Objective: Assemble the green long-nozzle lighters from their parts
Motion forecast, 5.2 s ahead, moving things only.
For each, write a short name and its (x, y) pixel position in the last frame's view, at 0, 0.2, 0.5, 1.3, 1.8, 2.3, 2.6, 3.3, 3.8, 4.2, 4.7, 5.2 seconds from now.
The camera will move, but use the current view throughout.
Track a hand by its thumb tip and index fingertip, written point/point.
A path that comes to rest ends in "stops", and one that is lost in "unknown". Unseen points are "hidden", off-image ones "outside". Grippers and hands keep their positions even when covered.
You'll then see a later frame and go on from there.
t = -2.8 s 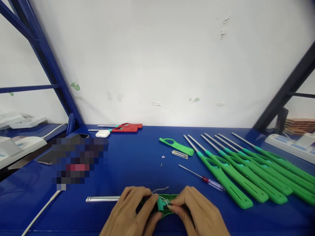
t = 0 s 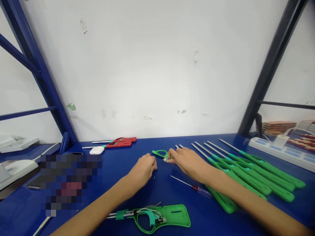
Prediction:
green long-nozzle lighter body: (147, 215) (147, 215) (147, 215) (147, 215) (147, 215) (147, 215) (147, 215) (150, 215) (151, 215) (150, 216) (151, 218) (152, 220)
clear lighter gas tank: (169, 161) (168, 158) (169, 159) (168, 160) (170, 163) (169, 166) (171, 168) (173, 206) (167, 206) (166, 206) stops
small white plastic piece: (158, 162) (158, 160) (159, 157) (161, 156) (161, 156) (161, 159) (162, 160) hidden hidden hidden hidden hidden
left hand: (159, 168)/(158, 161) (160, 164)/(158, 157) (162, 159)/(160, 154) (162, 155)/(160, 150) (162, 158)/(161, 152) (164, 162)/(163, 154) (163, 158)/(162, 158) (151, 201)/(161, 200) (148, 204)/(160, 204) (147, 202)/(161, 206) (152, 202)/(160, 204) (153, 203)/(161, 208)
right hand: (168, 164)/(168, 158) (166, 162)/(165, 156) (165, 161)/(165, 159) (165, 160)/(165, 169) (165, 153)/(160, 169) (164, 157)/(161, 173) (165, 157)/(163, 175) (171, 202)/(177, 220) (165, 201)/(174, 224) (166, 199)/(173, 223) (166, 201)/(172, 223) (166, 204)/(168, 222)

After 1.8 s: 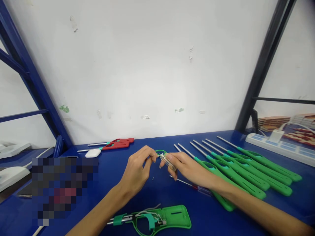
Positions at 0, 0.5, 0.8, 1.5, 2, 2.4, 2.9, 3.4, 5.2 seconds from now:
green long-nozzle lighter body: (146, 218) (146, 218) (146, 218) (150, 218) (150, 218) (149, 219) (151, 222) stops
clear lighter gas tank: (168, 163) (167, 167) (169, 168) (172, 208) (166, 208) (166, 208) (166, 209) (165, 211) (169, 211)
left hand: (160, 158)/(159, 152) (163, 162)/(161, 154) (161, 158)/(159, 159) (150, 203)/(160, 202) (146, 207)/(159, 207) (145, 206)/(160, 209) (151, 205)/(159, 207) (152, 206)/(160, 211) unknown
right hand: (163, 154)/(159, 170) (162, 157)/(160, 174) (163, 158)/(161, 176) (170, 204)/(177, 222) (164, 203)/(174, 227) (165, 201)/(173, 226) (165, 203)/(172, 225) (165, 205)/(168, 224) (176, 210)/(163, 210)

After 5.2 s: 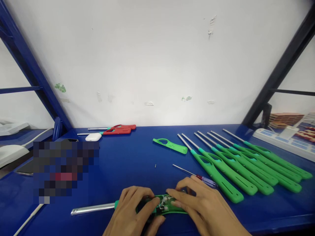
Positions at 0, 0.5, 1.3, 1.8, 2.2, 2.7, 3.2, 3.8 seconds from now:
green lighter cover shell: (171, 145) (171, 145) (171, 201) (161, 203) (161, 204) (176, 181) (173, 193) (172, 194)
right hand: (178, 197)/(165, 196) (180, 158)/(174, 155) (179, 207)/(163, 193) (165, 215)/(156, 196) (165, 213)/(154, 195) (178, 186)/(170, 174) (176, 198)/(169, 185) (177, 200)/(170, 187)

